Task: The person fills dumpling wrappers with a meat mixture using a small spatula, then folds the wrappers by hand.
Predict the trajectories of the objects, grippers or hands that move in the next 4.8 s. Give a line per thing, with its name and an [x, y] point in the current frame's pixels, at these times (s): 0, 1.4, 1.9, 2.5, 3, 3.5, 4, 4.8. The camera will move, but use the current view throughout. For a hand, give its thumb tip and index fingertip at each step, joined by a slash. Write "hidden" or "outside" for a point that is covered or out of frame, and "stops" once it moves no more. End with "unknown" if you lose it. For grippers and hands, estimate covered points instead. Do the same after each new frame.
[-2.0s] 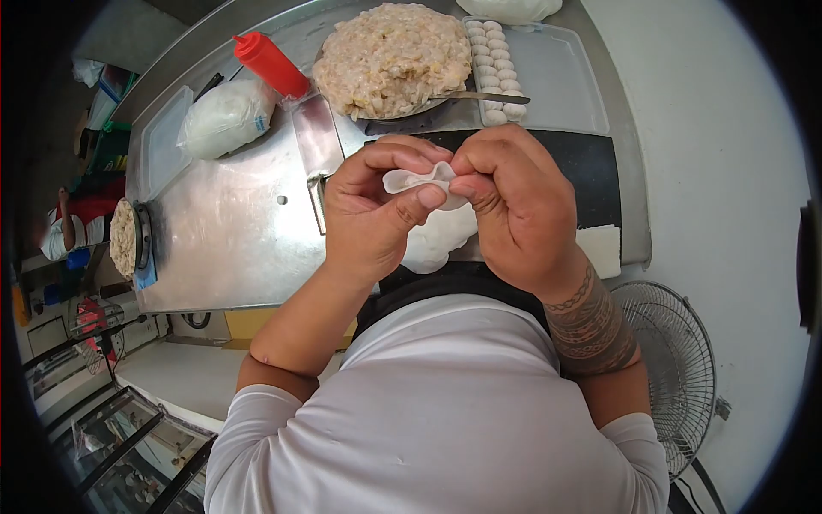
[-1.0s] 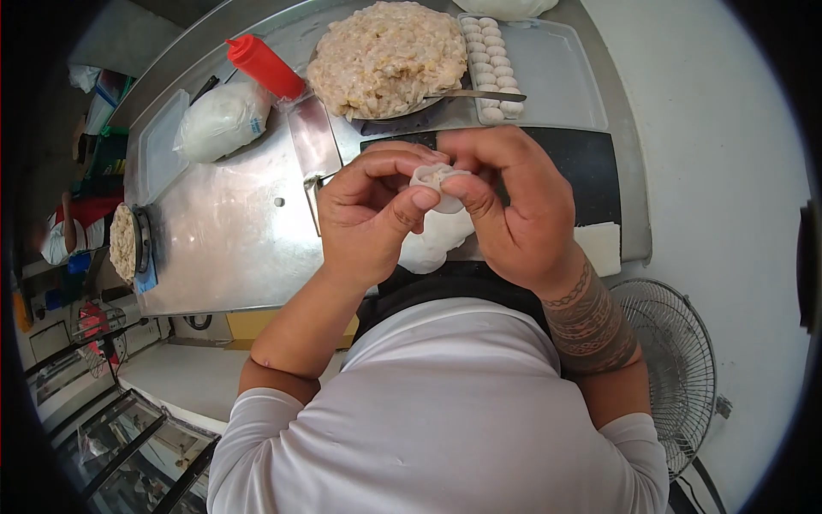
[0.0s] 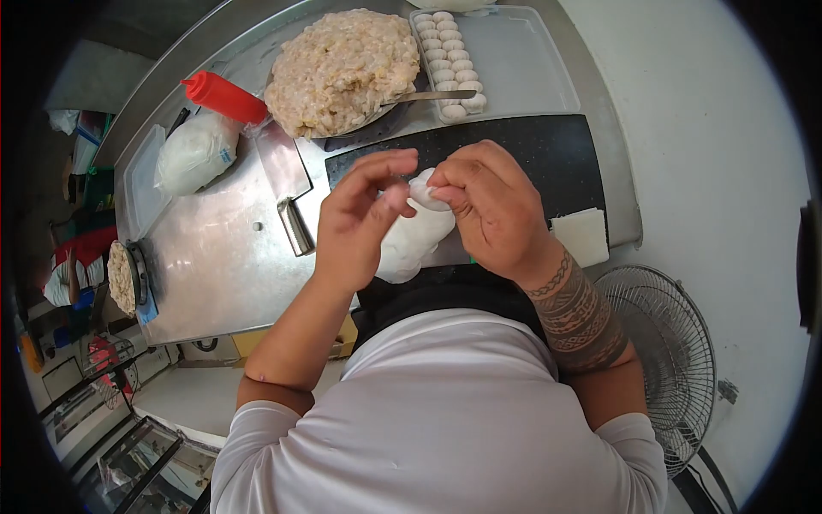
white pleated dumpling: [429, 189] [489, 107] [476, 107] stops
left hand: [402, 193]/[413, 171] [465, 99]/[483, 94] [465, 94]/[487, 87] [386, 220]/[375, 202] [389, 234]/[379, 222] [388, 226]/[380, 221] stops
right hand: [436, 195]/[438, 182] [496, 111]/[498, 95] [483, 123]/[475, 103] [490, 163]/[493, 154] [463, 211]/[471, 201] [474, 69]/[482, 47] [456, 70]/[455, 51] [454, 67]/[453, 46]

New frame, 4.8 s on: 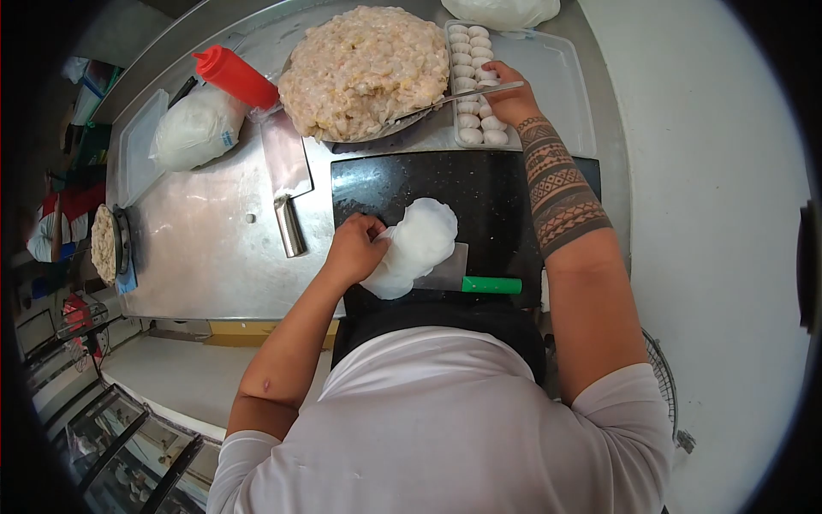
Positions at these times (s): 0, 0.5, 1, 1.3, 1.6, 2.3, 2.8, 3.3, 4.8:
small metal spatula: [475, 91] [475, 91] [475, 91] [475, 91] [475, 91] [433, 108] [407, 110] [437, 96] [406, 153]
white dumpling wrapper: hidden hidden [434, 230] [441, 241] [552, 230] [329, 197] [299, 166] [333, 173] [363, 165]
left hand: [385, 243]/[379, 235] [391, 253]/[384, 237] [405, 257]/[415, 239] [412, 270]/[427, 255] [389, 243]/[398, 219] [333, 188]/[336, 178] [297, 163]/[306, 153] [313, 153]/[334, 150] [333, 149]/[360, 141]
right hand: [481, 89]/[485, 67] [519, 117]/[526, 102] [425, 269]/[445, 256] [445, 269]/[458, 262] [562, 224]/[568, 203] [470, 103]/[461, 95] [432, 113]/[420, 110] [459, 103]/[440, 97] [472, 168]/[441, 151]

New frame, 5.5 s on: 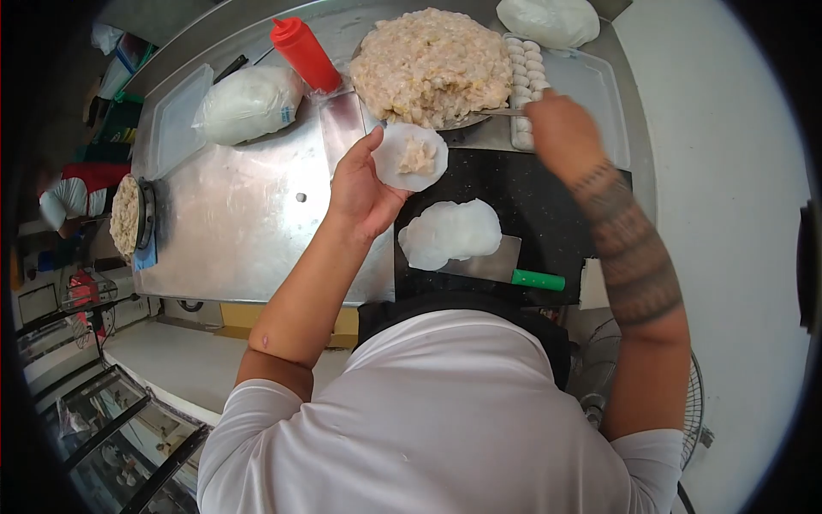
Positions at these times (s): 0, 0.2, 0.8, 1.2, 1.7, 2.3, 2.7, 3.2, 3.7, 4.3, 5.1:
small metal spatula: [498, 112] [533, 126] stops
white dumpling wrapper: [411, 157] [406, 154] [463, 188] [481, 225] [513, 281] [497, 281] [485, 277] [496, 258] [511, 253] [532, 262] [543, 262]
left hand: [374, 129]/[408, 126] [358, 130]/[403, 122] [402, 169]/[455, 153] [513, 293]/[495, 182] [543, 328]/[537, 244] [532, 302]/[532, 256] [522, 297]/[513, 259] [522, 273]/[519, 242] [524, 270]/[509, 225] [532, 284]/[525, 239] [533, 279]/[526, 242]
right hand: [544, 125]/[539, 119] [467, 160]/[462, 146] [486, 224]/[498, 213] [537, 305]/[572, 212] [561, 294]/[572, 269] [549, 275]/[559, 262] [532, 268]/[546, 256] [526, 256]/[541, 247] [535, 250]/[547, 238] [557, 253]/[565, 245] [561, 258]/[568, 249]

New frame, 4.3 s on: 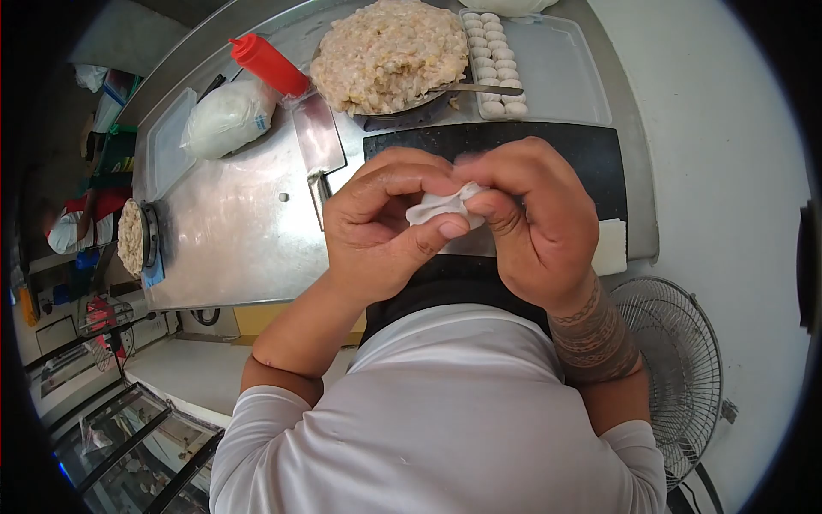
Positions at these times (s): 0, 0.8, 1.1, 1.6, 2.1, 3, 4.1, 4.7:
white dumpling wrapper: [444, 207] [459, 205] [459, 194] [473, 192] [481, 161] [506, 21] stops
left hand: [460, 235]/[438, 185] [451, 226]/[440, 189] [445, 203]/[441, 182] [454, 180]/[455, 147] [464, 152]/[486, 124] [426, 200]/[430, 175] [419, 202]/[415, 192] [451, 206]/[453, 190]
right hand: [471, 192]/[479, 181] [475, 197]/[483, 185] [470, 187]/[474, 177] [483, 180]/[488, 167] [526, 194]/[527, 106] [509, 22]/[508, 13] [528, 162]/[528, 148] [446, 226]/[467, 214]

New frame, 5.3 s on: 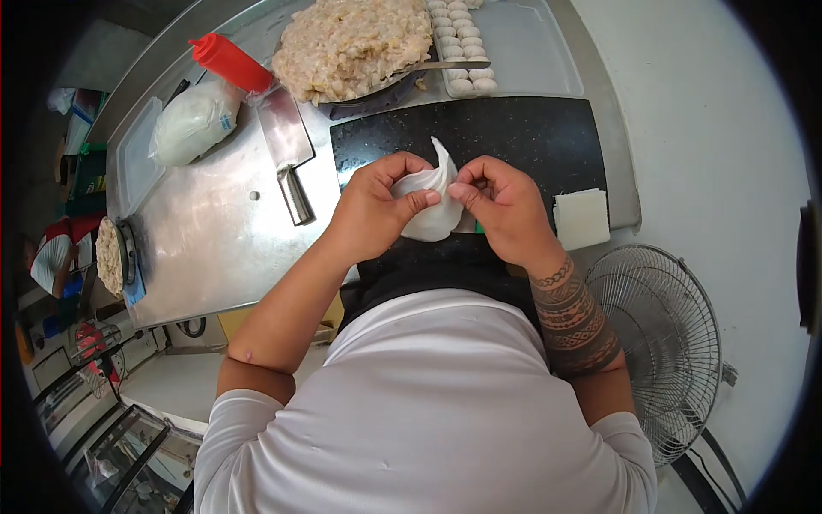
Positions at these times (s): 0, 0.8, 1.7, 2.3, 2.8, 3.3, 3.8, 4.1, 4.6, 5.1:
small metal spatula: [451, 64] [451, 64] [371, 50] [384, 69] [400, 61] [384, 104] [381, 85] [385, 105] [372, 83] [371, 97]
white dumpling wrapper: [443, 167] [517, 169] [327, 162] [327, 141] [334, 131] [354, 120] [350, 117] [351, 122] [337, 121] [332, 130]
left hand: [436, 197]/[432, 181] [425, 193]/[423, 180] [324, 151]/[330, 145] [311, 130]/[319, 120] [318, 112]/[331, 107] [316, 110]/[342, 102] [316, 105]/[337, 97] [317, 112]/[343, 104] [308, 113]/[335, 103] [299, 114]/[328, 105]
right hand: [448, 192]/[459, 191] [549, 151]/[548, 137] [414, 41]/[403, 40] [419, 54]/[397, 56] [443, 53]/[418, 50] [437, 102]/[410, 94] [423, 79]/[395, 76] [437, 97]/[409, 93] [416, 83]/[392, 77] [426, 94]/[397, 90]

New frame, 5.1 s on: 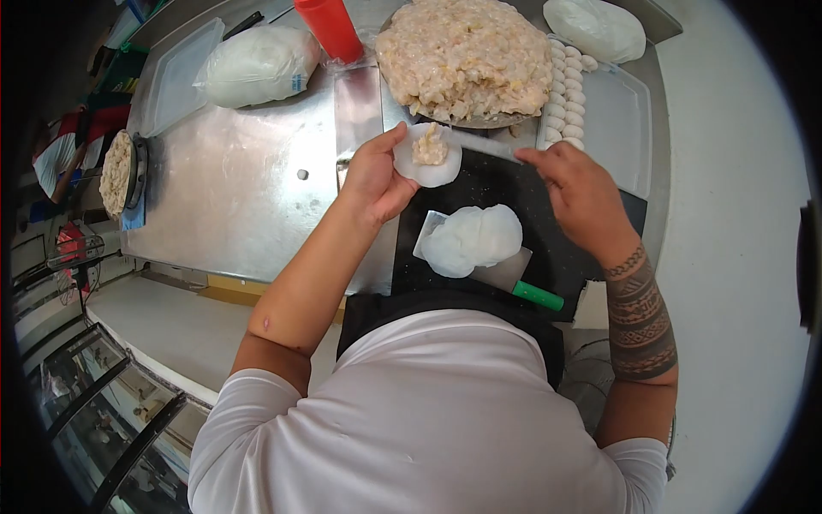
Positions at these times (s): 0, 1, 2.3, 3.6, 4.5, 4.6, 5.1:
small metal spatula: [488, 146] [526, 117] [629, 228] stops
white dumpling wrapper: [428, 154] [429, 171] [528, 332] [546, 355] [548, 360] [546, 354] [535, 342]
left hand: [400, 122]/[431, 124] [380, 130]/[432, 132] [537, 377]/[557, 286] [542, 376]/[554, 327] [544, 366]/[543, 333] [540, 353]/[539, 326] [536, 345]/[538, 321]
right hand: [546, 176]/[521, 158] [570, 135]/[562, 124] [594, 343]/[597, 321] [583, 361]/[595, 346] [570, 365]/[586, 354] [568, 363]/[585, 353] [560, 340]/[575, 330]

